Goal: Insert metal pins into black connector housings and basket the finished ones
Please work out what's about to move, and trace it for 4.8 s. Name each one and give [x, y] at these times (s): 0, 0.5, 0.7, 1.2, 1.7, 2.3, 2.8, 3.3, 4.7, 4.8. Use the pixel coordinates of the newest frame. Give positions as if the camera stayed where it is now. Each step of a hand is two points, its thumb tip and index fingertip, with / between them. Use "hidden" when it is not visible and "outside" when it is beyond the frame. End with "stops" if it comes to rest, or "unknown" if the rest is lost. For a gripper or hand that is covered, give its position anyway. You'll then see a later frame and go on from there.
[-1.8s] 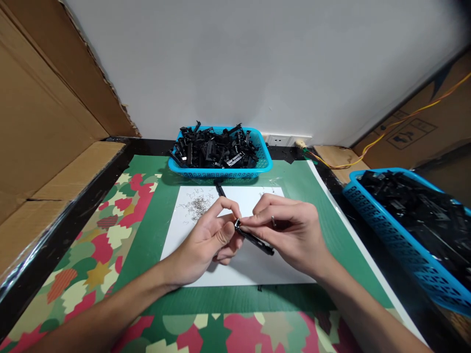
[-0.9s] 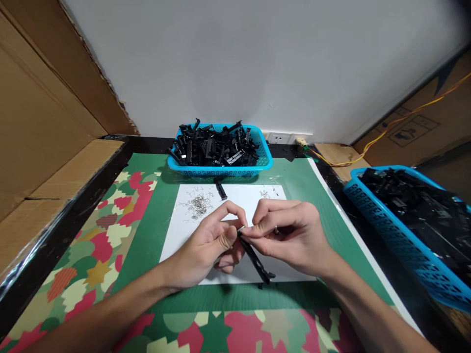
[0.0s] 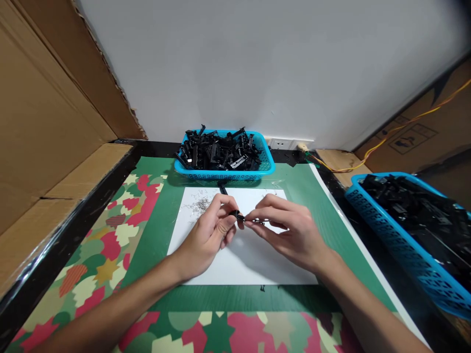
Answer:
long black connector housing: [243, 219] [242, 217] [242, 217] [241, 221] [242, 222] [242, 216] [240, 206] [240, 207] [252, 236] [253, 237]
thin metal pick tool: [259, 222] [252, 217] [250, 216] [244, 212] [250, 207] [264, 199] [250, 231] [255, 224] hidden hidden
left hand: [236, 215]/[236, 214] [237, 222]/[237, 219] [236, 225]/[238, 223] [236, 227]/[238, 228] [236, 229]/[240, 233] [235, 225]/[239, 220] [231, 210]/[230, 204] [231, 206]/[231, 203] [243, 216]/[243, 210] [243, 217]/[244, 212]
right hand: [251, 222]/[246, 223] [255, 216]/[245, 214] [260, 208]/[246, 207] [247, 206]/[246, 215] [246, 211]/[245, 224] [260, 199]/[258, 212] [257, 234]/[253, 239] [257, 230]/[253, 234] [252, 216]/[253, 215] [249, 219]/[252, 215]

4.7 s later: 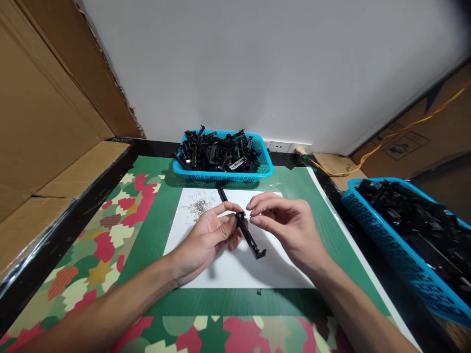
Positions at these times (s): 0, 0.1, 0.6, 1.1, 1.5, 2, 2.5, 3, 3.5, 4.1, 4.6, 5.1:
long black connector housing: [250, 238] [251, 240] [254, 245] [256, 247] [256, 244] [244, 217] [245, 217] [243, 220] [239, 224] [239, 210] [229, 195] [233, 207]
thin metal pick tool: hidden hidden hidden [266, 231] [266, 224] [262, 221] [254, 220] [249, 218] [243, 215] [265, 195] hidden hidden
left hand: [241, 218]/[242, 212] [241, 219]/[242, 214] [244, 222]/[244, 220] [246, 225]/[246, 225] [245, 225]/[242, 222] [237, 213]/[233, 209] [235, 223]/[239, 212] [234, 228]/[242, 224] [232, 229]/[239, 231] [230, 218]/[232, 211] [220, 198]/[218, 193] [224, 198]/[227, 192]
right hand: [250, 219]/[252, 217] [247, 222]/[250, 218] [245, 225]/[252, 226] [250, 227]/[249, 230] [253, 223]/[244, 221] [251, 220]/[250, 221] [255, 216]/[251, 220] [259, 210]/[249, 212] [245, 208]/[245, 210] [265, 195]/[263, 201] [242, 217]/[236, 218] [261, 213]/[269, 213]

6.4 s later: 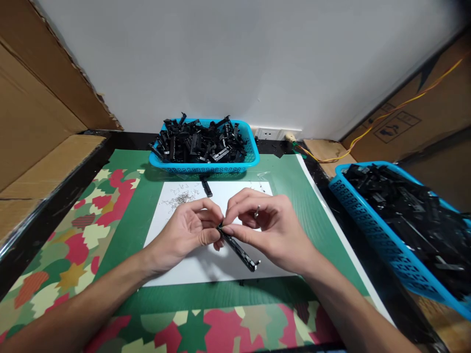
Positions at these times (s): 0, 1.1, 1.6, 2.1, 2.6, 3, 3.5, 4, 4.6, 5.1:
long black connector housing: [238, 249] [238, 252] [228, 219] [227, 215] [229, 215] [224, 221] [224, 220] [224, 219] [227, 210] [290, 188]
thin metal pick tool: [256, 214] hidden [252, 223] [239, 219] [228, 216] [222, 214] [224, 212] [228, 209] [247, 190] hidden
left hand: [221, 233]/[220, 222] [225, 235]/[224, 223] [224, 225]/[223, 211] [218, 224]/[225, 215] [218, 227]/[226, 227] [217, 228]/[222, 233] [218, 226]/[221, 229] [218, 225]/[221, 228] [217, 219]/[221, 212] [212, 207]/[217, 192]
right hand: [222, 231]/[225, 228] [229, 231]/[224, 234] [231, 224]/[230, 218] [235, 215]/[225, 214] [238, 201]/[235, 204] [221, 205]/[227, 214] [223, 208]/[225, 216] [224, 210]/[225, 222] [244, 192]/[237, 197] [309, 198]/[301, 194]

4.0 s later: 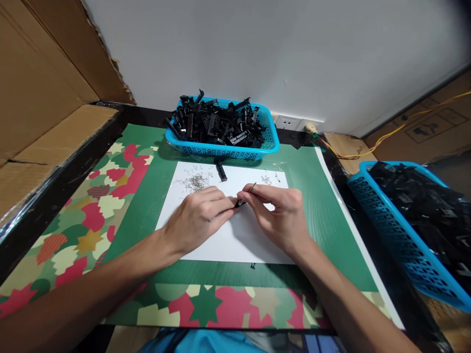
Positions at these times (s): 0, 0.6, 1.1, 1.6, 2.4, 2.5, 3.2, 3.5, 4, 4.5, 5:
long black connector housing: [240, 203] [245, 194] [320, 176] outside hidden hidden hidden hidden hidden hidden hidden
long black connector housing: hidden hidden hidden hidden [223, 81] [211, 69] [207, 161] [224, 172] [230, 186] [235, 208] [227, 229]
thin metal pick tool: [247, 192] [272, 174] hidden hidden hidden hidden hidden hidden [272, 179] [266, 195] [253, 224]
left hand: [234, 208]/[237, 211] [234, 202]/[238, 195] [232, 189]/[236, 175] [210, 139]/[215, 138] [231, 84]/[226, 89] [220, 73]/[218, 83] [213, 166]/[217, 164] [218, 175]/[228, 172] [231, 188]/[235, 180] [229, 188]/[237, 208] [230, 201]/[228, 229]
right hand: [244, 193]/[243, 205] [269, 175]/[259, 181] [342, 188]/[330, 184] outside [295, 203]/[279, 206] [285, 196]/[273, 200] [252, 179]/[244, 182] [273, 179]/[268, 183] [263, 188]/[261, 189] [252, 210]/[257, 211] [244, 238]/[246, 237]

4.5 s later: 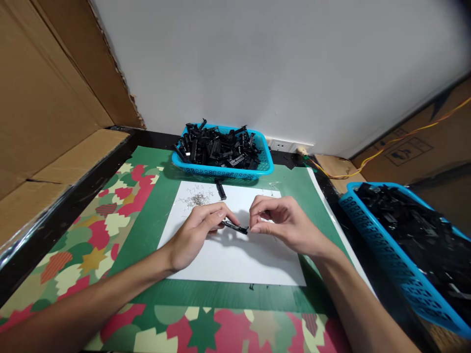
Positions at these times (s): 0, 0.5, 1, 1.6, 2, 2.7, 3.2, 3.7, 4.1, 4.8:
long black connector housing: [234, 227] [227, 248] [229, 248] [234, 256] [235, 258] [235, 258] [236, 252] [233, 233] [231, 220] [238, 216]
thin metal pick tool: [262, 215] [250, 242] hidden hidden hidden [242, 236] [242, 231] [248, 239] [243, 233] [244, 214]
left hand: [228, 208]/[236, 227] [230, 220]/[228, 248] [229, 212]/[233, 236] [230, 210]/[229, 232] [230, 211]/[229, 233] [232, 212]/[230, 232] [227, 210]/[228, 231] [225, 210]/[222, 218] [235, 223]/[237, 207] [228, 223]/[234, 217]
right hand: [249, 229]/[253, 230] [241, 256]/[244, 255] [236, 239]/[238, 239] [230, 236]/[230, 236] [231, 236]/[230, 238] [234, 234]/[230, 238] [235, 236]/[224, 231] [233, 237]/[237, 236] [242, 223]/[240, 229] [250, 216]/[239, 213]

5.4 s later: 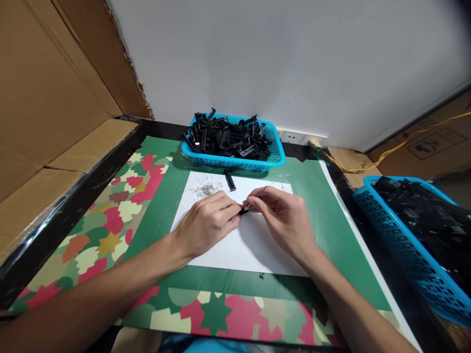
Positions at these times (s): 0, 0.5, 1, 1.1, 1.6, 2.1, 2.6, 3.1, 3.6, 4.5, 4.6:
long black connector housing: [244, 210] [243, 210] [242, 210] [242, 210] [222, 165] [213, 169] [235, 185] [239, 191] [244, 206] [247, 214] [247, 214]
thin metal pick tool: [251, 202] [255, 197] [254, 201] [253, 201] [266, 187] [224, 201] [259, 189] [249, 190] [259, 197] [261, 202] [260, 203]
left hand: [237, 214]/[242, 215] [238, 216]/[240, 218] [238, 216]/[239, 217] [238, 216]/[240, 216] [216, 169]/[211, 167] [205, 163]/[200, 163] [235, 189]/[237, 186] [245, 199]/[244, 195] [251, 213]/[243, 212] [254, 224]/[249, 223] [254, 225]/[250, 224]
right hand: [250, 199]/[248, 206] [248, 202]/[246, 209] [248, 204]/[246, 215] [247, 204]/[246, 215] [258, 184]/[253, 190] [227, 206]/[223, 209] [253, 192]/[256, 191] [254, 191]/[253, 190] [256, 197]/[252, 196] [263, 205]/[256, 197] [264, 205]/[255, 197]

